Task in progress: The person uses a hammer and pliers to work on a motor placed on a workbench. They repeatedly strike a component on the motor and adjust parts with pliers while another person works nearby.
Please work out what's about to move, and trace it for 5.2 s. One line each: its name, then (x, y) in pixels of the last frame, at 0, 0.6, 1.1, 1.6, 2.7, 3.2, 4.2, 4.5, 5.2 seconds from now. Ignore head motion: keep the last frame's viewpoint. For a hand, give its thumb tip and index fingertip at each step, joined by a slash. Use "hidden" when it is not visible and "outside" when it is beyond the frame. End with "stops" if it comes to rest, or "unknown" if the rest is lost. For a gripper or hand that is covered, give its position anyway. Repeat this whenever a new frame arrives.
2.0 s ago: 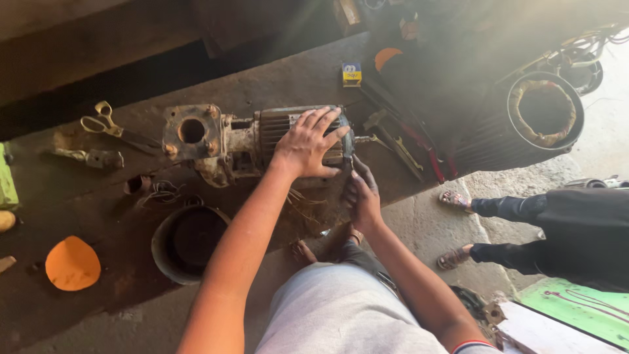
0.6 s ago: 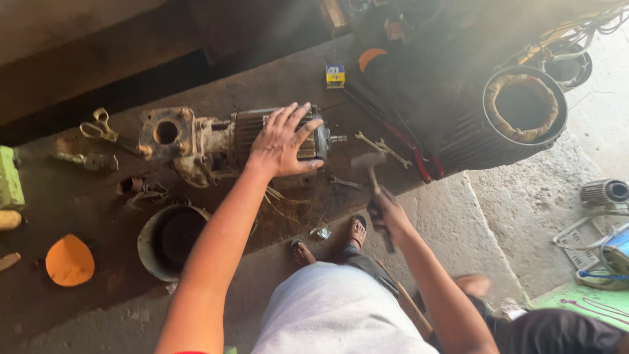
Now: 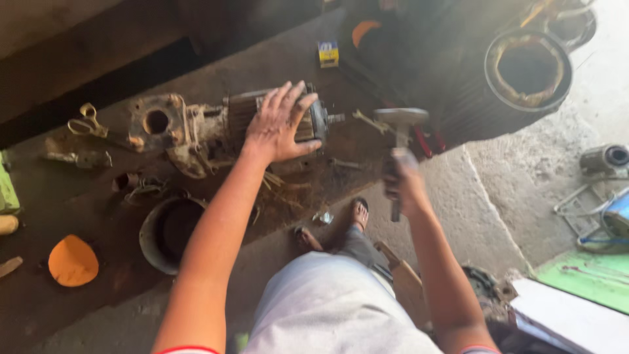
metal hammer: (400, 149) (420, 155) (351, 160) (357, 115) (348, 148) (366, 131) (373, 124) stops
left hand: (320, 145)/(314, 94) (322, 139)/(314, 93) (312, 124)/(311, 91) (310, 126)/(308, 108) (317, 127)/(315, 109) (304, 118)/(295, 92) (158, 151)/(163, 145) (159, 152)/(165, 143) (161, 154)/(165, 149)
right hand: (403, 153)/(397, 163) (410, 152)/(401, 158) (355, 170)/(356, 165) (361, 120)/(357, 120) (352, 160)/(348, 168) (369, 155)/(374, 124) (359, 174)/(351, 160) (354, 174)/(351, 161) (351, 174)/(350, 163)

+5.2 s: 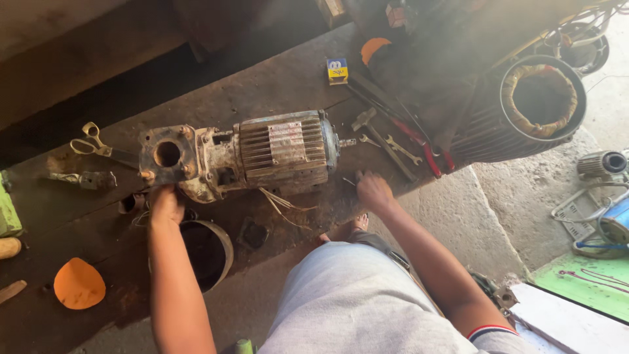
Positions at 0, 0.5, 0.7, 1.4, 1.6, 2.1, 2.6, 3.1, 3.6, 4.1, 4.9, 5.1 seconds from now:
small steel spanner: (354, 184) (345, 173) (345, 175) (350, 162) (348, 165) (348, 169) (359, 166) (350, 173) (354, 183) (376, 147) (348, 129) (371, 159)
left hand: (170, 173)/(173, 167) (217, 185)/(202, 179) (296, 127)/(288, 111) (295, 125)/(292, 120) (294, 126)/(291, 123) (296, 128)/(292, 124) (295, 128)/(292, 125) (295, 129)/(291, 125) stops
right hand: (363, 189)/(361, 178) (350, 180)/(346, 169) (350, 184)/(351, 166) (353, 170)/(347, 156) (354, 176)/(347, 162) (341, 175)/(334, 163) (363, 175)/(351, 154) (355, 187)/(348, 164) (350, 207)/(345, 183) (376, 144)/(373, 143) (346, 133)/(345, 132) (366, 165)/(365, 164)

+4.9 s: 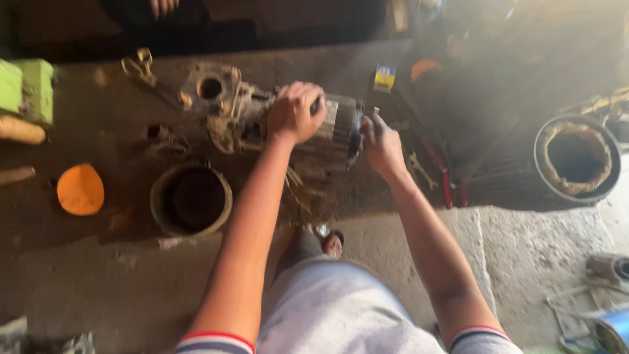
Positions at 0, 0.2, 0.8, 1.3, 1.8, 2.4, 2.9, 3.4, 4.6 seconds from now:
small steel spanner: (374, 120) (386, 152) (357, 166) (355, 161) (360, 167) (322, 172) (357, 173) (355, 179) (358, 166)
right hand: (371, 124)/(371, 124) (380, 158)/(379, 158) (348, 182)/(351, 176) (353, 156)/(354, 164) (356, 176)/(359, 178) (320, 192)/(323, 183) (349, 179)/(353, 176) (344, 199)/(364, 168) (361, 164)/(360, 153)

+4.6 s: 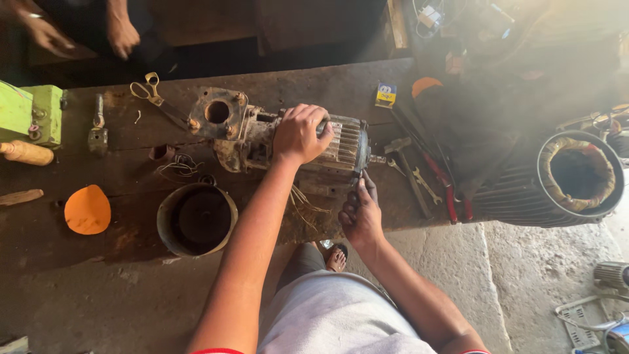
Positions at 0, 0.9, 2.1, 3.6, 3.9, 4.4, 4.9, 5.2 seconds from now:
small steel spanner: (359, 183) (379, 153) (357, 192) (355, 177) (352, 176) (353, 182) stops
left hand: (328, 124)/(324, 120) (251, 102)/(226, 80) (342, 161)/(332, 157) (335, 146)/(332, 143) stops
right hand: (362, 181)/(361, 170) (379, 151)/(380, 148) (361, 199)/(358, 191) (362, 190)/(359, 187) (354, 185)/(349, 177) (360, 184)/(352, 175) (349, 191)/(352, 174) (348, 189)/(352, 173)

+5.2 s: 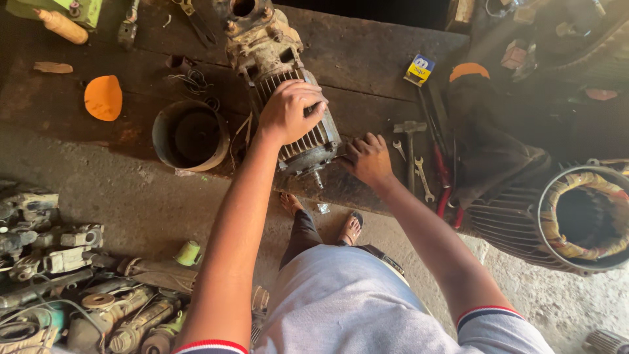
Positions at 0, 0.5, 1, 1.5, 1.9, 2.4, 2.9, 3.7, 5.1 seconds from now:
small steel spanner: (343, 157) (343, 159) (342, 159) (342, 164) (371, 178) (369, 188) (366, 174) (323, 169) (351, 158)
left hand: (322, 106)/(322, 103) (321, 106)/(319, 104) (321, 108)/(320, 105) (321, 105)/(318, 101) (271, 163)/(264, 159) (295, 181)/(297, 177) (294, 186)/(300, 183) (296, 181)/(298, 178) (292, 187)/(297, 192)
right hand: (339, 162)/(349, 146) (335, 163)/(347, 146) (336, 163)/(347, 154) (336, 166)/(346, 153) (368, 184)/(376, 180) (366, 193)/(378, 191) (363, 186)/(368, 173) (321, 168)/(325, 159) (335, 157)/(336, 165)

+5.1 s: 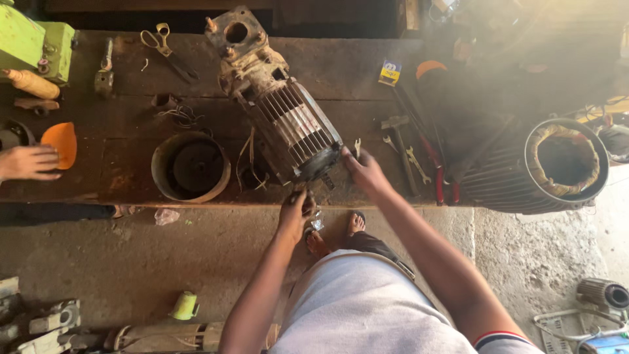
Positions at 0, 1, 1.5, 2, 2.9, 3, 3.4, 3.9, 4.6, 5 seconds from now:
small steel spanner: (358, 153) (344, 143) (350, 163) (339, 140) (345, 172) (349, 160) (355, 144) (356, 151) (361, 144) (344, 140)
left hand: (305, 191)/(310, 195) (339, 153)/(338, 134) (338, 152)/(337, 136) (337, 151)/(336, 132) (341, 157)/(340, 136) (339, 160)/(341, 140) (341, 152)/(341, 139) (341, 151)/(343, 138) (342, 155)/(343, 138) (342, 148)/(343, 135)
right hand: (345, 154)/(343, 163) (348, 156)/(341, 145) (346, 167)/(345, 154) (345, 146)/(339, 142) (342, 167)/(337, 164) (349, 165)/(346, 165) (349, 154)/(348, 144) (351, 155)/(349, 148) (358, 151)/(357, 143) (351, 146)/(345, 138)

